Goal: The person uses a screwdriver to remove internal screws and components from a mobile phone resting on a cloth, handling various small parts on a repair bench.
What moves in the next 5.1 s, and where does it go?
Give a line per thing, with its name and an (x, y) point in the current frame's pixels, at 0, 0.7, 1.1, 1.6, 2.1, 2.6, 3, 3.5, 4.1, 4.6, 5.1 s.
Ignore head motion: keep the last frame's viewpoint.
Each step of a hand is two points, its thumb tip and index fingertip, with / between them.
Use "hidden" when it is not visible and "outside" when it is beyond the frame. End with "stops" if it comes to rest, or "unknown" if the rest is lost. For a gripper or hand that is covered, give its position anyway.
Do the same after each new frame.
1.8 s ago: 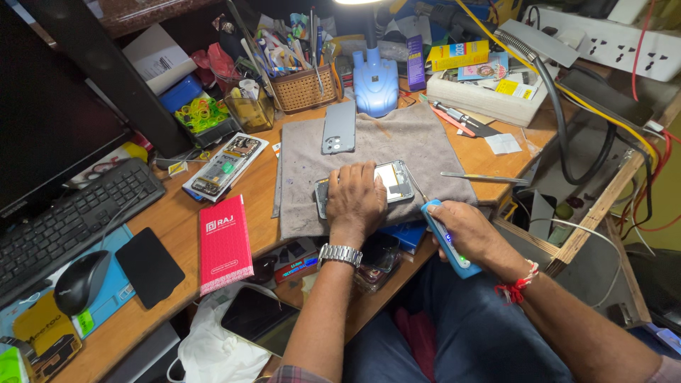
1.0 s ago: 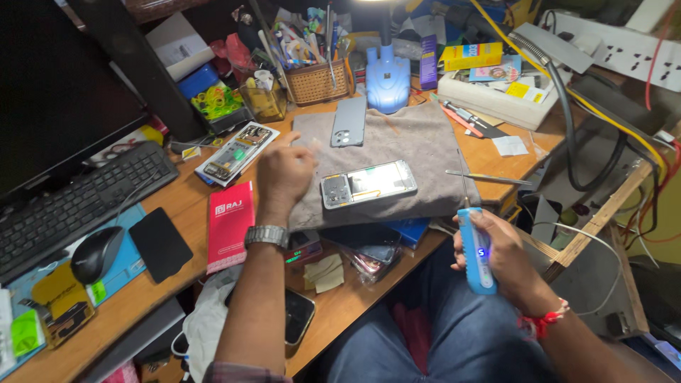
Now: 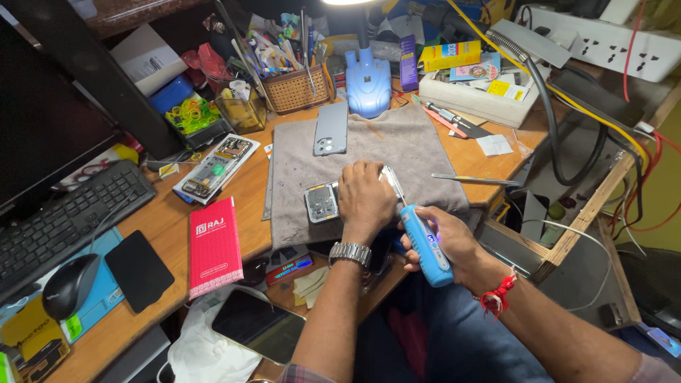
left hand: (386, 178)/(380, 166) (406, 177)/(378, 166) stops

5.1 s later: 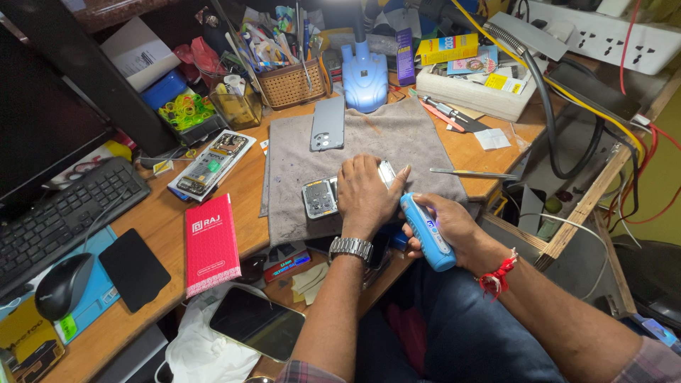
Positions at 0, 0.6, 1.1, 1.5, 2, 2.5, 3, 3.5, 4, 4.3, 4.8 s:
blue electric screwdriver tool: (427, 232) (426, 232) (442, 233) (433, 237) (430, 234) (429, 231) (430, 231) (434, 230) (434, 227) (457, 210) (459, 173)
left hand: (410, 171)/(377, 163) (409, 171)/(377, 164) (404, 170)/(370, 155) (379, 173)/(376, 161) stops
right hand: (420, 194)/(402, 214) (419, 195)/(402, 216) (434, 196)/(415, 215) (423, 199)/(408, 219) (421, 197)/(405, 217) (418, 193)/(403, 215) (421, 194)/(404, 215) (423, 193)/(405, 215) (423, 191)/(407, 213) (432, 181)/(430, 204) (436, 178)/(452, 177)

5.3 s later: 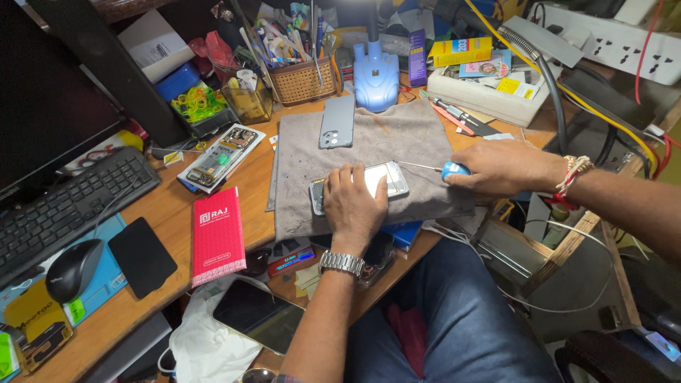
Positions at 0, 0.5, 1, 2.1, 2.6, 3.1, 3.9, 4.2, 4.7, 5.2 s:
blue electric screwdriver tool: (463, 173) (461, 176) (470, 160) (459, 180) (459, 181) (461, 181) (477, 115) (423, 88) (383, 85) (374, 92)
opened phone with exposed internals: (359, 187) (360, 188) (358, 188) (360, 187) (360, 186) (360, 186) (366, 170) stops
grey phone back cover: (337, 121) (337, 121) (337, 121) (337, 121) (337, 121) (337, 121) (337, 121) (348, 108) (335, 102) (335, 103)
left hand: (384, 180)/(360, 166) (384, 180)/(360, 166) (386, 180)/(362, 166) (380, 181)/(361, 166) (381, 181)/(361, 166) (381, 181)/(361, 169) (361, 153)/(346, 138) (354, 122)/(353, 107) (387, 132)/(371, 110) (388, 132)/(372, 109)
right hand: (447, 181)/(463, 176) (446, 184)/(463, 179) (467, 174)/(487, 154) (446, 186)/(466, 182) (446, 188)/(465, 181) (448, 188)/(470, 180) (456, 123)/(455, 116) (420, 106)/(414, 92) (380, 94)/(382, 76) (376, 97)/(372, 77)

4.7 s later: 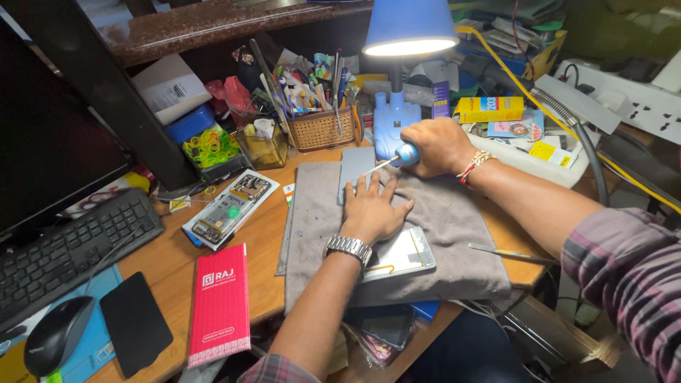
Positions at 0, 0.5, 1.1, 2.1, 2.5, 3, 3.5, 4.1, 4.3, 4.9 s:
blue electric screwdriver tool: (408, 154) (397, 159) (390, 165) (397, 154) (401, 154) (424, 166) (479, 265) outside outside (331, 269)
grey phone back cover: (356, 173) (356, 173) (355, 173) (364, 169) (362, 166) (339, 184) stops
left hand: (410, 205)/(393, 176) (411, 204)/(393, 175) (412, 204)/(393, 178) (380, 179)/(362, 168) (383, 186)/(339, 177) (349, 190)/(310, 165) (425, 176)/(424, 157) (341, 219)/(347, 212) (306, 225)/(337, 229) (331, 192)/(329, 199)
right hand: (404, 163)/(407, 145) (399, 164)/(396, 144) (396, 160)/(392, 145) (396, 158)/(400, 137) (395, 160)/(402, 138) (411, 176)/(426, 155) (464, 232)/(449, 241) outside (469, 366)/(452, 356) (417, 118)/(426, 62)

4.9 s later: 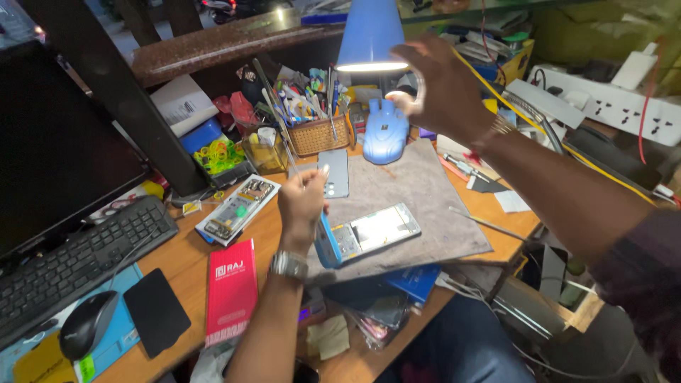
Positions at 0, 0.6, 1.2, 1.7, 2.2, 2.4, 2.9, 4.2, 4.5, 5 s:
blue electric screwdriver tool: (326, 240) (321, 184) (372, 242) (441, 321) (519, 342) (519, 345) (502, 356) (451, 325) (451, 323) (458, 322)
opened phone with exposed internals: (375, 232) (375, 232) (375, 232) (375, 232) (375, 230) (379, 227) (400, 236) (385, 228) stops
left hand: (324, 173)/(323, 180) (369, 155)/(383, 137) (376, 164)/(375, 129) (417, 260)/(385, 235) (396, 254)/(375, 212) (396, 250)/(377, 210) (379, 253)/(409, 221) (396, 227)/(355, 197) (409, 225)/(353, 193) (411, 228)/(353, 189)
right hand: (390, 102)/(393, 55) (396, 44)/outside (406, 79)/(421, 29) (458, 299)/(423, 309) (536, 309)/(492, 319) (534, 313)/(492, 323) (511, 315)/(475, 336) (455, 283)/(423, 297) (454, 282)/(423, 293) (465, 281)/(432, 292)

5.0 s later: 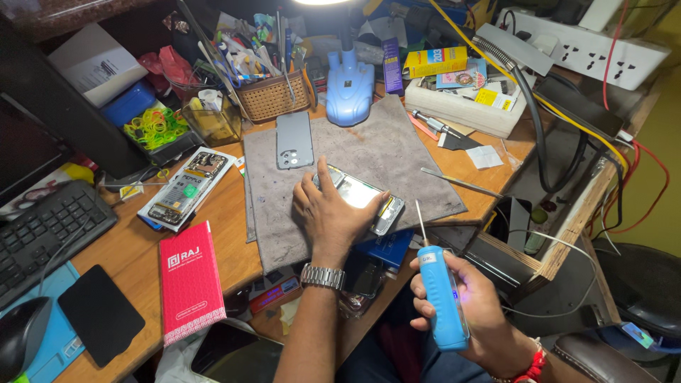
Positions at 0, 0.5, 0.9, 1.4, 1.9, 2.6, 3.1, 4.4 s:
blue electric screwdriver tool: (442, 296) (434, 296) (434, 296) (435, 294) (435, 292) (492, 270) stops
left hand: (387, 198)/(319, 158) (388, 197)/(321, 159) (388, 197)/(322, 160) (388, 198)/(322, 160) (387, 198)/(321, 160) (389, 204)/(322, 166) (367, 193)/(322, 171) (354, 194)/(321, 171)
right hand: (448, 253)/(413, 266) (436, 253)/(404, 267) (435, 252)/(404, 267) (437, 251)/(405, 266) (437, 250)/(405, 265) (456, 232)/(462, 261) (454, 237)/(464, 266) (453, 236)/(465, 268)

